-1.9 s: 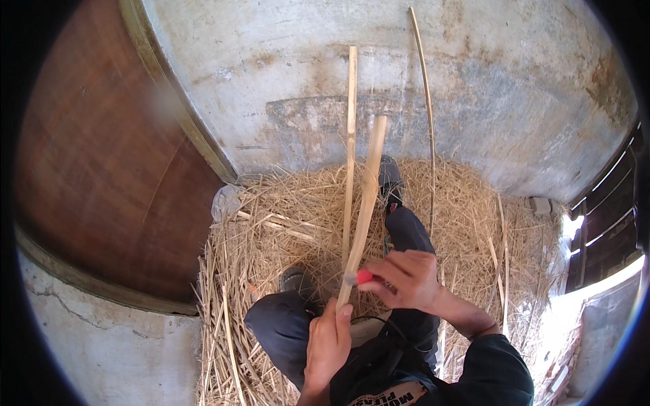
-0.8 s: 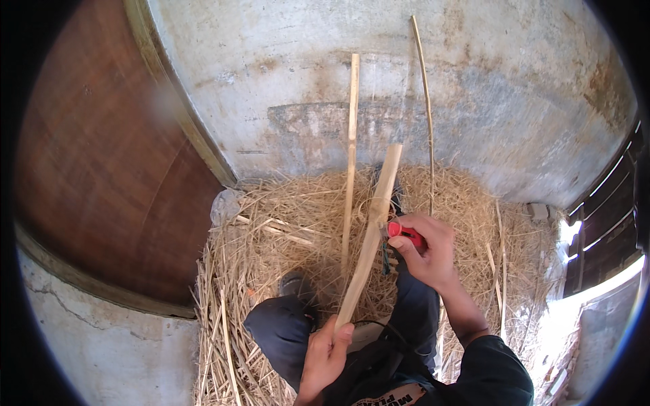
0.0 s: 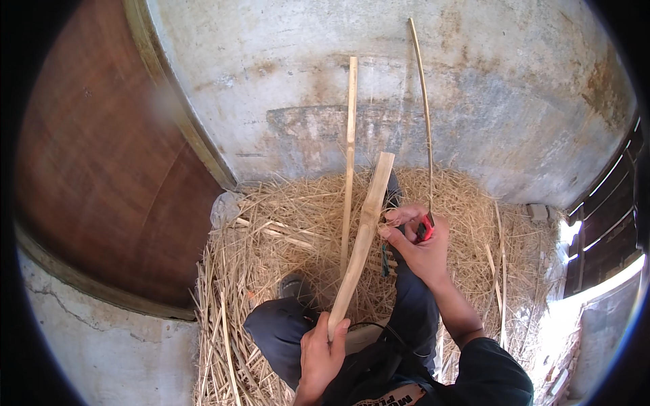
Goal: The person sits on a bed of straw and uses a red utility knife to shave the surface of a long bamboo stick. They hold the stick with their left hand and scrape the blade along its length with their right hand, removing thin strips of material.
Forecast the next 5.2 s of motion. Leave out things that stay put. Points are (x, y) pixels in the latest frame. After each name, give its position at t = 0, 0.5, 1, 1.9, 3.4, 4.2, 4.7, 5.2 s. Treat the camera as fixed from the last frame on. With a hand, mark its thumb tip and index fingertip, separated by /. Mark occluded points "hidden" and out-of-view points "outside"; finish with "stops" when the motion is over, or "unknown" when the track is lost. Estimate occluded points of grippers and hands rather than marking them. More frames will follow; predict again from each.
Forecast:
long bamboo stick: (363, 244) (364, 247) (366, 248) (369, 253) (179, 261) (330, 262) (344, 265) (373, 260)
red utility knife: (426, 228) (415, 230) (416, 218) (409, 233) (380, 257) (448, 227) (447, 224) (436, 225)
right hand: (380, 233)/(387, 214) (383, 225)/(389, 226) (391, 219)/(391, 226) (384, 232)/(386, 246) (362, 268)/(351, 251) (459, 206)/(435, 204) (435, 206)/(424, 208) (417, 215)/(409, 217)

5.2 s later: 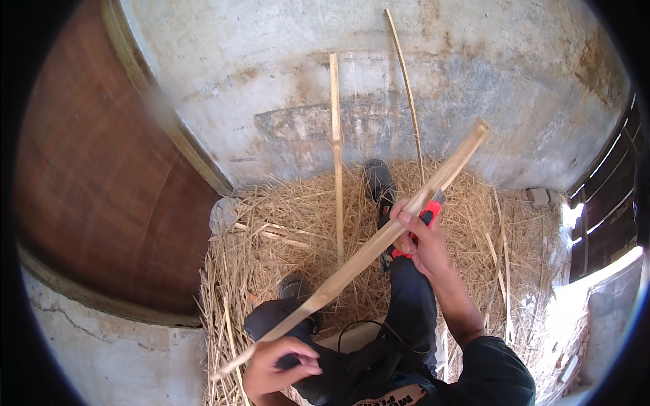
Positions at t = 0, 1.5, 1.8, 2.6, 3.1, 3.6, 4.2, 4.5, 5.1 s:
long bamboo stick: (361, 260) (384, 206) (368, 185) (362, 184) (364, 188) (367, 193) (379, 239) (370, 239) (348, 249)
red utility knife: (424, 220) (396, 234) (363, 289) (350, 295) (349, 294) (354, 284) (409, 201) (401, 201) (386, 152)
left hand: (319, 371)/(312, 354) (341, 319)/(343, 321) (337, 311)/(338, 313) (335, 311)/(328, 313) (334, 314)/(327, 316) (333, 319)/(327, 321) (342, 344)/(336, 337) (336, 347)/(330, 336) (321, 355)/(318, 347)
right hand: (403, 211)/(395, 213) (395, 238)/(387, 219) (359, 301)/(360, 276) (348, 305)/(352, 281) (349, 304)/(352, 279) (353, 293)/(357, 270) (398, 207)/(405, 196) (395, 205)/(402, 193) (381, 153)/(384, 148)

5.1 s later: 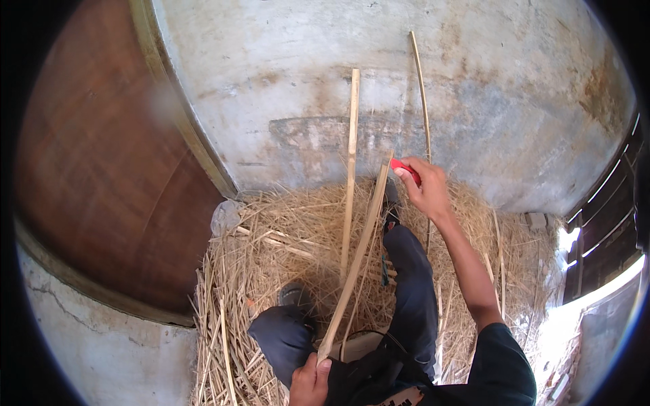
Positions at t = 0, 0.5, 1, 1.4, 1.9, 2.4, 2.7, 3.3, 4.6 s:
long bamboo stick: (359, 260) (343, 259) (337, 268) (345, 277) (331, 267) (302, 249) (308, 253) (314, 251) (271, 258)
red utility knife: (403, 168) (409, 191) (407, 208) (418, 214) (422, 207) (404, 181) (397, 181) (409, 171) (485, 183)
thin bamboo shaving: (361, 282) (424, 267) (422, 278) (422, 288) (393, 243) (337, 293) (337, 293) hidden hidden
left hand: (328, 362)/(322, 355) (300, 352)/(294, 351) (278, 353)/(265, 358) (277, 355)/(263, 359) (272, 352)/(259, 358) (256, 345)/(244, 350) (256, 349)/(245, 350) (259, 349)/(247, 354) (226, 354)/(226, 357)
right hand: (399, 170)/(401, 165) (406, 174)/(394, 187) (414, 205)/(400, 218) (421, 223)/(410, 228) (419, 223)/(392, 211) (385, 178)/(380, 157) (375, 177)/(369, 177) (392, 173)/(392, 184) (474, 193)/(476, 197)

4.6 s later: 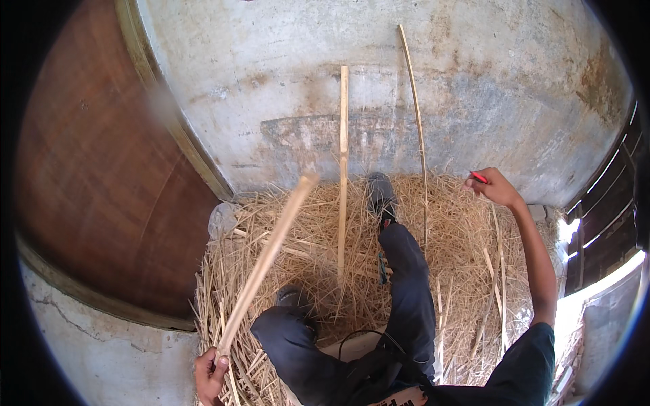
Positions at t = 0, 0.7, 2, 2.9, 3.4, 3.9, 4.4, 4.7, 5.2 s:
long bamboo stick: (264, 262) (369, 185) (376, 200) (373, 243) (373, 261) (366, 258) (369, 205) (372, 199) (374, 197)
red utility knife: (478, 178) (388, 296) (367, 288) (400, 220) (419, 171) (428, 179) (364, 294) (357, 306) (358, 311)
left hand: (224, 359)/(224, 361) (332, 316)/(337, 322) (345, 322)/(335, 328) (333, 351)/(327, 344) (331, 362)/(332, 360) (324, 357)/(329, 366) (330, 323)/(340, 334) (338, 319)/(343, 323) (342, 320)/(340, 324)
right hand: (467, 187)/(470, 192) (378, 307)/(383, 283) (364, 300)/(369, 277) (392, 230)/(398, 216) (413, 170)/(416, 165) (428, 167)/(417, 179) (362, 306)/(366, 286) (356, 315)/(358, 295) (359, 322)/(360, 298)

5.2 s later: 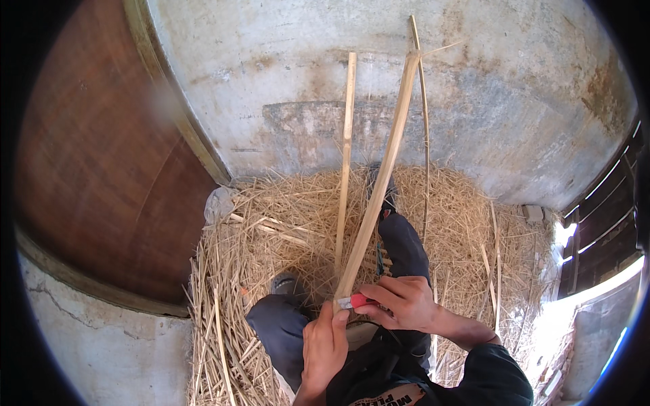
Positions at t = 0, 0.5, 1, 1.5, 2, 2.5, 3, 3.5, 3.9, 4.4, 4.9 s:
long bamboo stick: (381, 185) (380, 185) (384, 186) (387, 212) (390, 215) (385, 235) (384, 237) (385, 201) stops
red utility knife: (360, 300) (362, 291) (364, 290) (402, 244) (396, 253) (420, 201) (429, 193) (368, 288) (364, 293) (365, 291) (369, 283)
left hand: (343, 310)/(340, 313) (344, 311)/(337, 315) (344, 315)/(336, 322) (348, 326)/(344, 328) (347, 321)/(344, 328) (343, 337)/(339, 341) (338, 335)/(337, 339) (346, 312)/(341, 314) (350, 310)/(344, 312) (348, 310)/(344, 310) (347, 311)/(342, 316)
right hand: (360, 312)/(363, 288) (361, 302)/(366, 281) (365, 293)/(373, 273) (392, 253)/(403, 235) (388, 262)/(397, 243) (412, 207)/(416, 197) (430, 179)/(416, 193) (364, 298)/(370, 280) (361, 304)/(367, 285) (362, 300)/(369, 282) (366, 292)/(374, 273)

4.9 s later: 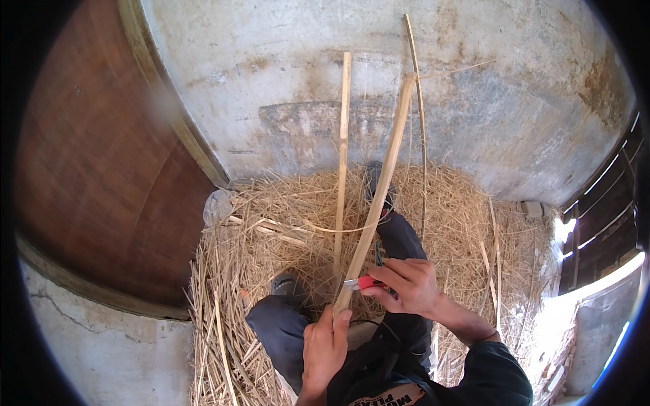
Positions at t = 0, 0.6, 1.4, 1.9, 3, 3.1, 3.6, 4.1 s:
long bamboo stick: (380, 197) (379, 211) (387, 245) (381, 205) (383, 207) (382, 207) (377, 234) (378, 259)
red utility knife: (367, 282) (384, 256) (433, 186) (374, 287) (373, 279) (372, 280) (398, 231) (424, 175)
left hand: (346, 311)/(342, 316) (343, 319)/(339, 325) (343, 340)/(341, 341) (351, 314)/(340, 318) (352, 315)/(339, 321) (351, 316)/(339, 322) (348, 331)/(335, 335) (346, 350)/(343, 347)
right hand: (365, 291)/(372, 273) (378, 264)/(387, 248) (438, 171)/(420, 188) (367, 297)/(374, 277) (367, 290)/(376, 270) (367, 288)/(375, 270) (391, 236)/(397, 224) (427, 169)/(415, 180)

